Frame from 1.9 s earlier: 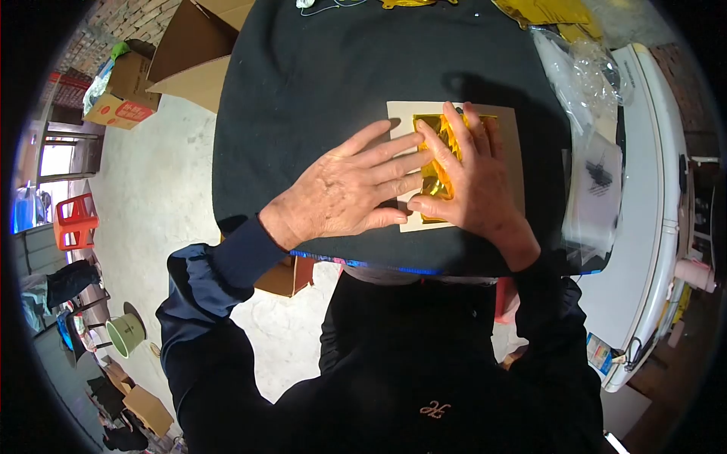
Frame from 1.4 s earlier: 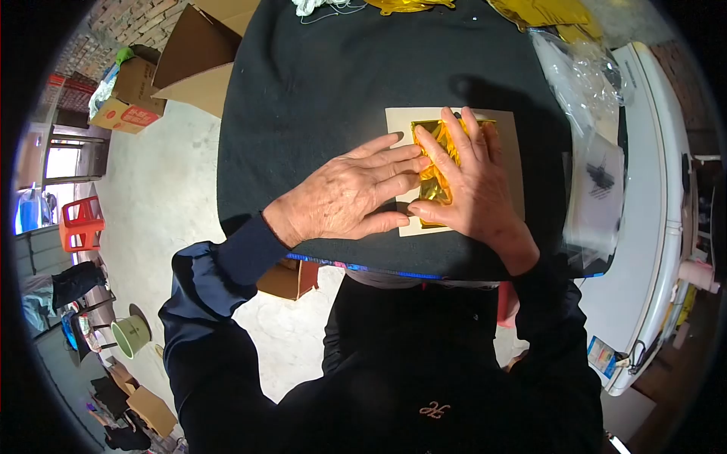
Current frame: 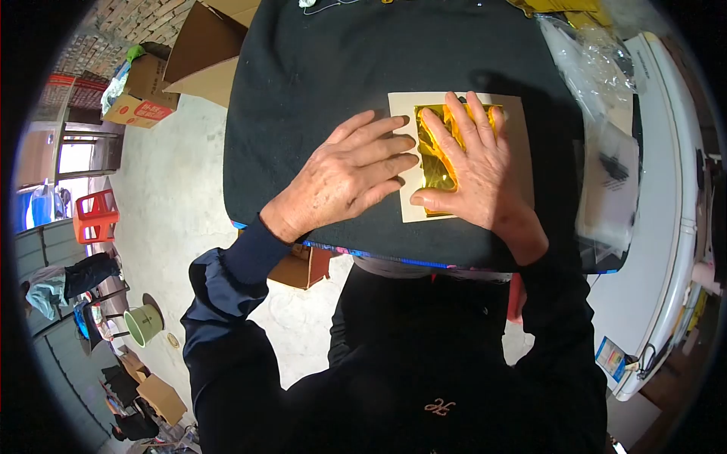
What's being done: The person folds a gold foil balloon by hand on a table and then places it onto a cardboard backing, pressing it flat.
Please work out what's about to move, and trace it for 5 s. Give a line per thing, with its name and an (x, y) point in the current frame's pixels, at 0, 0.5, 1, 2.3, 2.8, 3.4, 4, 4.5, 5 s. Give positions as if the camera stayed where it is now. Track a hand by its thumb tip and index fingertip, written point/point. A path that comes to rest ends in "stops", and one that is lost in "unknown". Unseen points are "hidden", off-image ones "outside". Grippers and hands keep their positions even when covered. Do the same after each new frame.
left hand: (396, 192)/(417, 161) (397, 209)/(422, 166) (399, 209)/(418, 165) (430, 197)/(429, 157) (438, 204)/(432, 153) (416, 220)/(432, 157) (417, 204)/(423, 162) (415, 208)/(430, 170) (443, 204)/(436, 168)

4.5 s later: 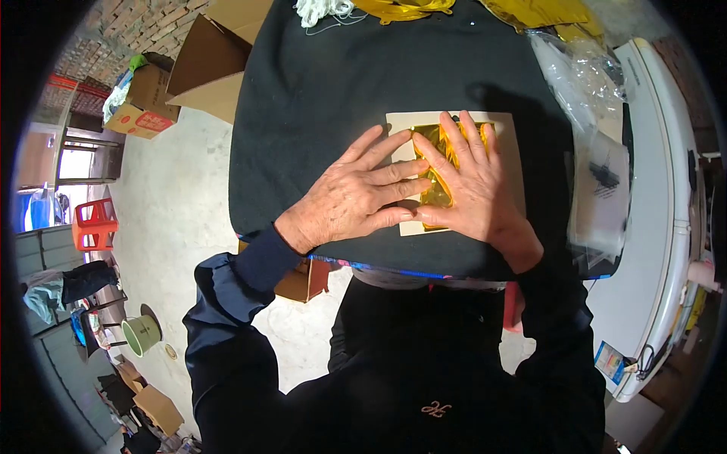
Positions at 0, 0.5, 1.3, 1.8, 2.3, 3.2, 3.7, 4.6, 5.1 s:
left hand: (412, 221)/(426, 186) (439, 218)/(432, 184) (471, 139)/(431, 94) (470, 154)/(443, 106) (469, 154)/(447, 106) (424, 208)/(422, 171) unknown
right hand: (416, 212)/(418, 139) (415, 217)/(417, 137) (405, 210)/(427, 121) (421, 216)/(442, 129) (445, 190)/(457, 132) (426, 187)/(423, 135) (421, 200)/(419, 140) stops

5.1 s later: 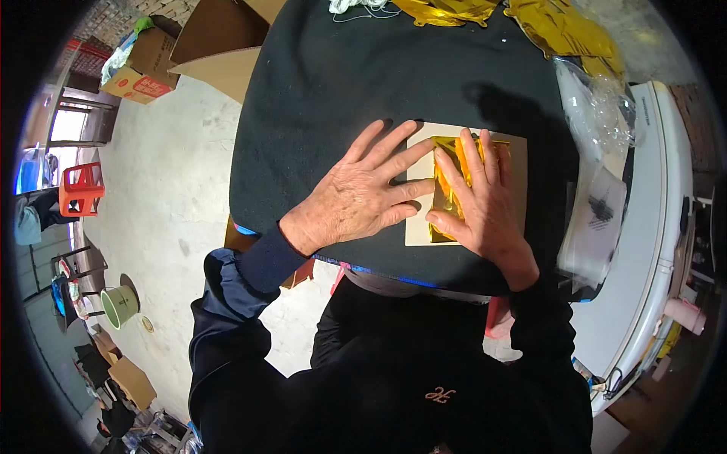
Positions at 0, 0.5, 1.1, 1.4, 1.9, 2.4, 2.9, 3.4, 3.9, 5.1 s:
left hand: (419, 216)/(437, 189) (429, 217)/(436, 186) (433, 194)/(437, 170) (433, 195)/(433, 169) (429, 205)/(438, 171) (407, 222)/(428, 188) (420, 219)/(438, 188) (432, 220)/(430, 191) (424, 218)/(433, 187) (413, 218)/(425, 189)
right hand: (427, 215)/(437, 152) (428, 217)/(436, 153) (427, 220)/(436, 152) (426, 217)/(435, 153) (425, 214)/(435, 153) (426, 217)/(435, 150) (423, 221)/(434, 152) (422, 220)/(434, 154) (421, 221)/(428, 157) (420, 224)/(426, 164)

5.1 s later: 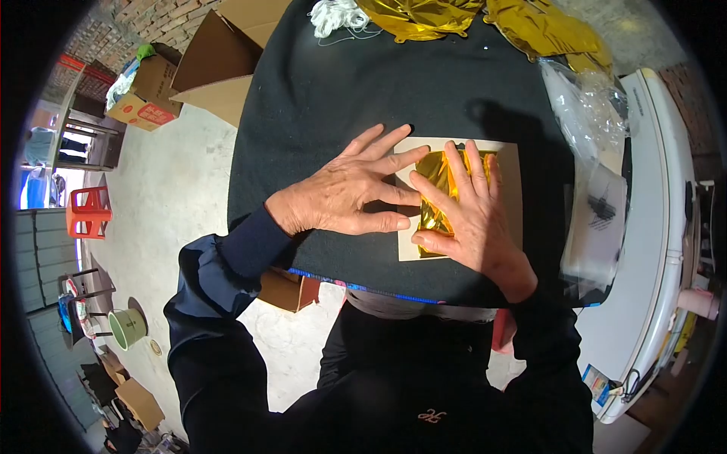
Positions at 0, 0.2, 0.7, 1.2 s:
left hand: (405, 232)/(416, 204) (409, 218)/(420, 195) (419, 207)/(423, 154) (408, 237)/(419, 199)

